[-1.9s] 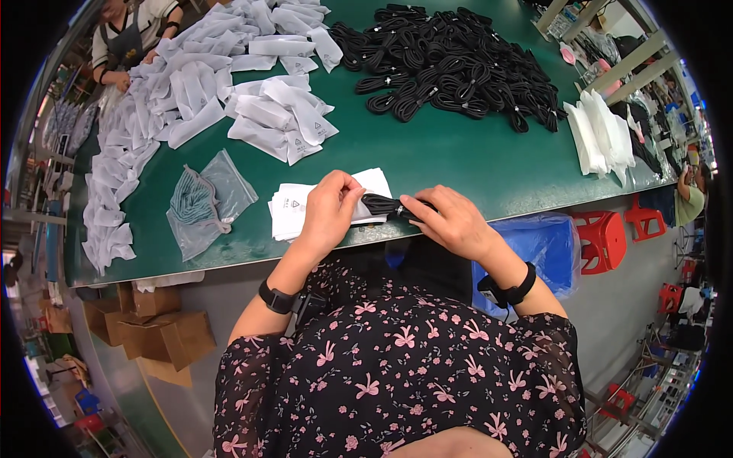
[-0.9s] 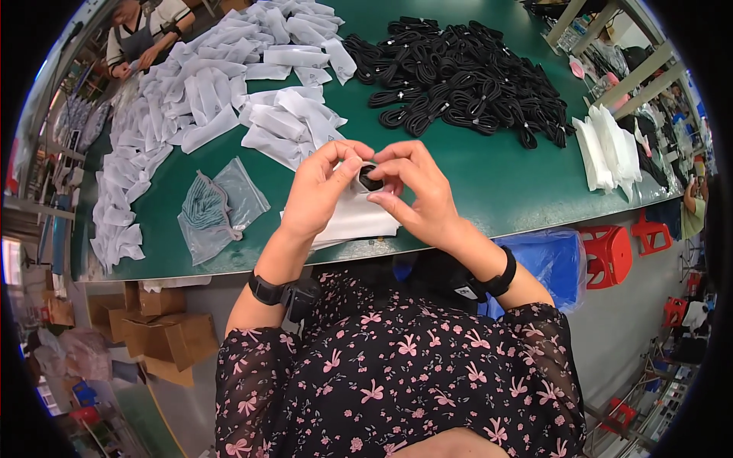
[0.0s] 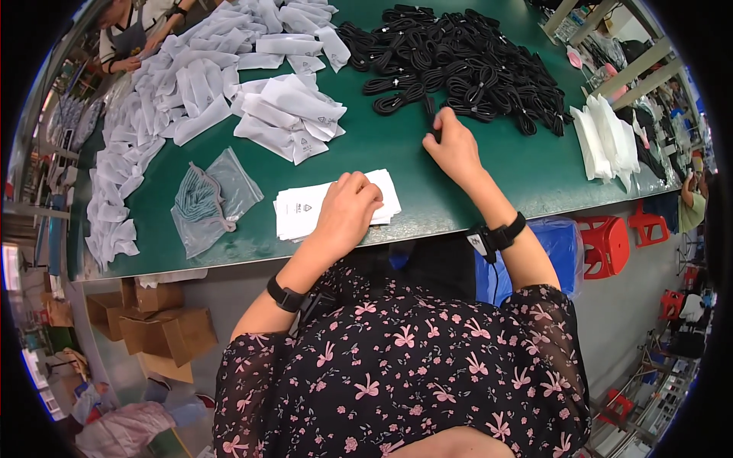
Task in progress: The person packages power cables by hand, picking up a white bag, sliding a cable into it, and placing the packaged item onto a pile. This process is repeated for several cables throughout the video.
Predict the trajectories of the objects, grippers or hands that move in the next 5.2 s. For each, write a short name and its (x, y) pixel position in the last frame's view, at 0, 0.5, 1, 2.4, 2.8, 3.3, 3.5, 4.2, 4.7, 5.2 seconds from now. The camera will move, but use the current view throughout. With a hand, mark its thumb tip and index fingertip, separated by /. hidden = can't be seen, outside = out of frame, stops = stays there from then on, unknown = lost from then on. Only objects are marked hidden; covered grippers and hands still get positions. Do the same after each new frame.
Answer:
coiled black power cable: (433, 119) (419, 187) (408, 199) hidden hidden hidden hidden hidden hidden hidden
small white bag: (334, 199) (334, 201) (342, 178) (259, 135) stops
coiled black power cable: (399, 101) (399, 101) (399, 101) (426, 166) (409, 206) (390, 183) (379, 163) hidden hidden hidden
small white bag: hidden hidden hidden (335, 202) (335, 202) (361, 184) (376, 172) (375, 182) (315, 112) (298, 123)
coiled black power cable: hidden hidden hidden (467, 109) (467, 109) (467, 109) (467, 109) (467, 109) (467, 109) (466, 124)
left hand: (378, 204)/(375, 197) (361, 187)/(359, 187) (375, 194)/(375, 188) (377, 200)/(374, 191) (374, 196)/(368, 193) (376, 172)/(373, 170) (363, 141)/(373, 141) (374, 134)/(392, 131) (278, 94)/(285, 90) (369, 201)/(368, 194)
right hand: (431, 132)/(441, 125) (440, 202)/(438, 185) (418, 205)/(412, 185) (436, 179)/(435, 161) (426, 207)/(421, 192) (401, 195)/(404, 172) (392, 178)/(395, 155) (380, 177)/(387, 165) (463, 103)/(469, 95) (474, 134)/(477, 123)

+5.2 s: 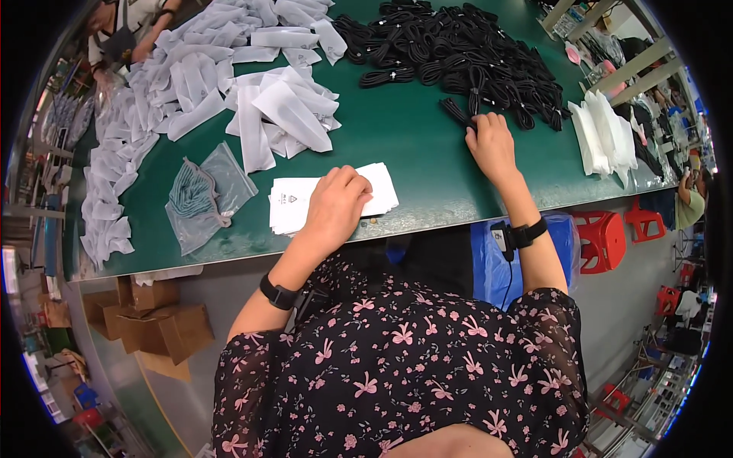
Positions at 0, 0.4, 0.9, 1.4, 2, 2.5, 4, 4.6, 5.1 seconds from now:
coiled black power cable: (464, 118) (407, 178) (400, 198) (399, 177) hidden hidden hidden hidden hidden
small white bag: (330, 197) (330, 197) (330, 197) (338, 166) (303, 100) (314, 84) (314, 84) hidden hidden
coiled black power cable: (474, 97) (474, 97) (474, 97) (474, 97) (468, 115) (463, 126) hidden hidden hidden
small white bag: hidden hidden hidden hidden (332, 198) (332, 198) (301, 109) (279, 114) (255, 65)
heap of white bagged cables: (282, 116) (282, 116) (282, 116) (282, 116) (282, 116) (282, 116) (282, 116) (274, 107) (249, 59)
left hand: (366, 195)/(365, 188) (356, 182)/(351, 182) (359, 179)/(354, 180) (379, 170)/(375, 168) (274, 78)/(277, 73) (379, 198)/(379, 188) (265, 86)/(280, 82) (270, 162)/(267, 112) (246, 105)/(242, 70)
right hand: (471, 129)/(474, 117) (426, 184)/(424, 175) (421, 208)/(414, 192) (403, 184)/(399, 163) (433, 104)/(435, 84) (463, 134)/(466, 126) (384, 129)/(384, 100) (301, 155)/(284, 99) (272, 100)/(258, 57)

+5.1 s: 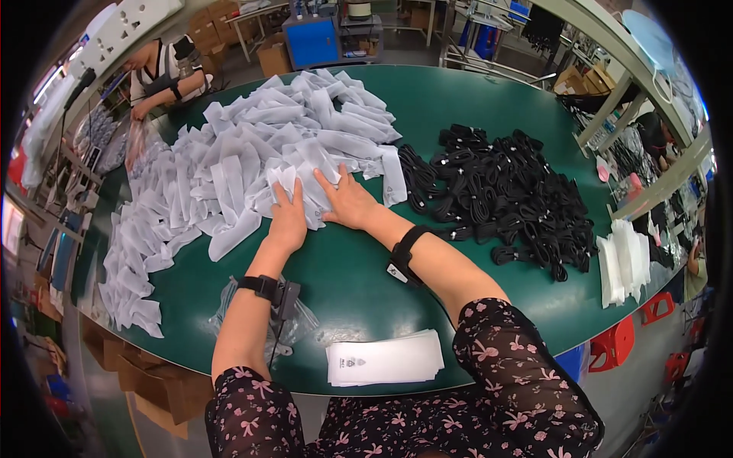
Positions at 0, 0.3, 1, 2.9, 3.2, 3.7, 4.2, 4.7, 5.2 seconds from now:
heap of white bagged cables: (307, 177) (303, 193) stops
small white bag: (384, 358) (384, 358) (384, 358) (439, 372) (386, 283) (380, 270) stops
coiled black power cable: hidden hidden hidden hidden (473, 310) (488, 311) (462, 345) (446, 352) (426, 343)
small white bag: hidden hidden hidden hidden (376, 343) (376, 343) (376, 343) (378, 340) (394, 335)
left hand: (295, 219)/(295, 181) (282, 261)/(272, 220) (265, 312)/(257, 307) (451, 322)/(449, 324) (355, 242)/(352, 238) (419, 353)/(419, 346) (420, 348)/(417, 345) (413, 344)/(411, 341) (422, 337)/(419, 336)
right hand: (324, 223)/(315, 173) (401, 171)/(404, 148) (444, 270)/(443, 251) (448, 348)/(454, 338) (470, 306)/(475, 288) (488, 317)/(493, 308) (464, 355)/(468, 338) (453, 358)/(451, 342) (443, 351)/(447, 335)

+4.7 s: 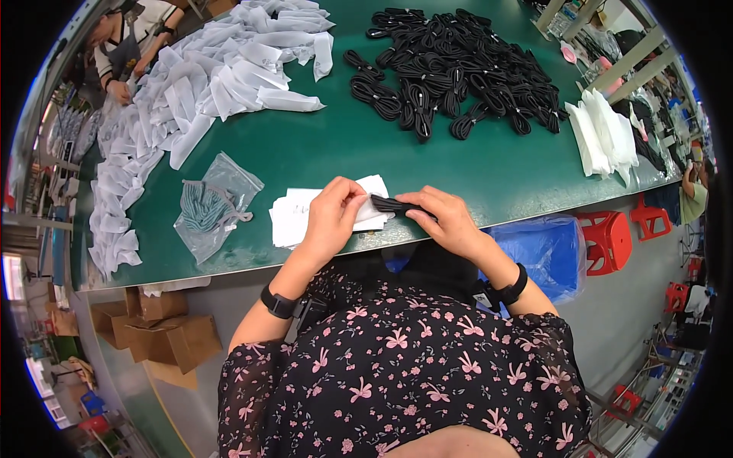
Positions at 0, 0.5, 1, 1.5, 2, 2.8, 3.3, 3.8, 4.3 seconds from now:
coiled black power cable: (401, 206) (368, 187) hidden hidden hidden hidden hidden hidden hidden
small white bag: (329, 204) (337, 187) (295, 102) (273, 114) (273, 114) hidden hidden hidden hidden
coiled black power cable: (423, 118) (423, 118) (423, 118) (435, 137) (399, 206) hidden hidden hidden hidden
small white bag: hidden hidden (330, 209) (330, 209) (328, 209) (288, 113) (282, 116) stops
coiled black power cable: hidden hidden hidden (406, 111) (406, 111) (406, 111) (408, 158) (401, 206) (399, 220)
small white bag: hidden hidden hidden hidden hidden (330, 208) (330, 208) (329, 202) (320, 189)
left hand: (363, 199)/(359, 196) (362, 180)/(357, 178) (259, 83)/(262, 79) (371, 210)/(367, 201) (361, 200)/(357, 197) (268, 93)/(269, 88) (369, 207)/(364, 199) (365, 204)/(361, 202) (366, 215)/(365, 212)
right hand: (410, 213)/(404, 193) (391, 197)/(388, 174) (406, 125)/(414, 106) (443, 150)/(446, 134) (414, 212)/(405, 194) (404, 127)/(400, 102) (413, 171)/(413, 153) (405, 213)/(397, 197) (399, 227)/(388, 214)

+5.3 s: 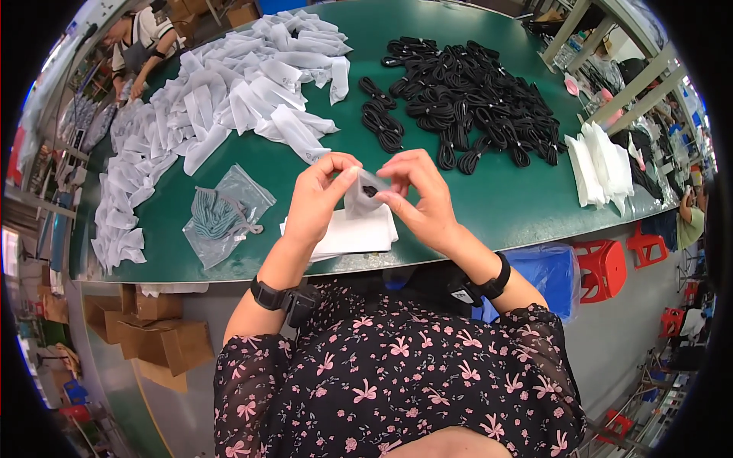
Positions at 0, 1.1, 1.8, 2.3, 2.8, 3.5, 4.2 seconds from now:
small white bag: (363, 195) (327, 130) (327, 130) (327, 130) hidden hidden hidden
coiled black power cable: (387, 132) (419, 209) (409, 236) (387, 197) hidden hidden hidden
small white bag: (341, 232) (336, 230) (344, 217) (369, 212) (314, 120) (310, 136) (310, 136)
coiled black power cable: hidden (383, 115) (383, 115) (383, 115) (383, 115) (412, 215) (399, 233)
small white bag: hidden hidden hidden hidden (340, 226) (337, 229) (356, 230)
left hand: (355, 173)/(354, 173) (375, 226)/(370, 221) (374, 227)/(371, 225) (376, 196)/(371, 195) (306, 124)/(303, 113) (366, 227)/(362, 225) (370, 228)/(368, 225)
right hand: (380, 199)/(381, 172) (443, 213)/(431, 204) (429, 239)/(420, 226) (398, 204)/(396, 189) (388, 130)/(389, 115) (425, 226)/(418, 205) (405, 235)/(395, 220)

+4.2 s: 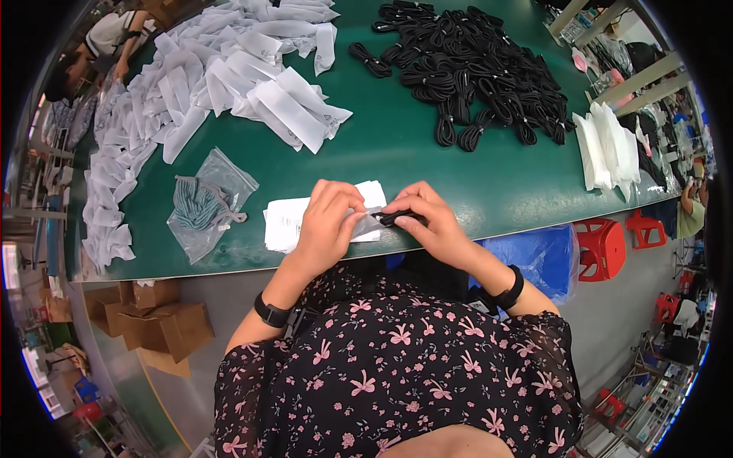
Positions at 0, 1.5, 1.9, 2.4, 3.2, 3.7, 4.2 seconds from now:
small white bag: (344, 220) (255, 136) (255, 136) (255, 136) (255, 136) hidden hidden
coiled black power cable: (444, 124) (407, 201) (399, 208) (402, 221) hidden hidden hidden
small white bag: hidden (325, 216) (323, 215) (330, 201) (269, 85) (264, 124) (264, 124)
coiled black power cable: hidden hidden hidden hidden (429, 73) (412, 143) (401, 210)
left hand: (360, 213)/(358, 211) (362, 207)/(360, 205) (356, 208)/(352, 206) (365, 213)/(363, 211) (271, 82)/(269, 68) (358, 213)/(353, 208) (354, 207)/(351, 204)
right hand: (398, 220)/(387, 203) (418, 216)/(405, 188) (415, 223)/(402, 195) (403, 229)/(390, 209) (431, 89)/(433, 68) (428, 148)/(431, 148) (417, 211)/(416, 211)

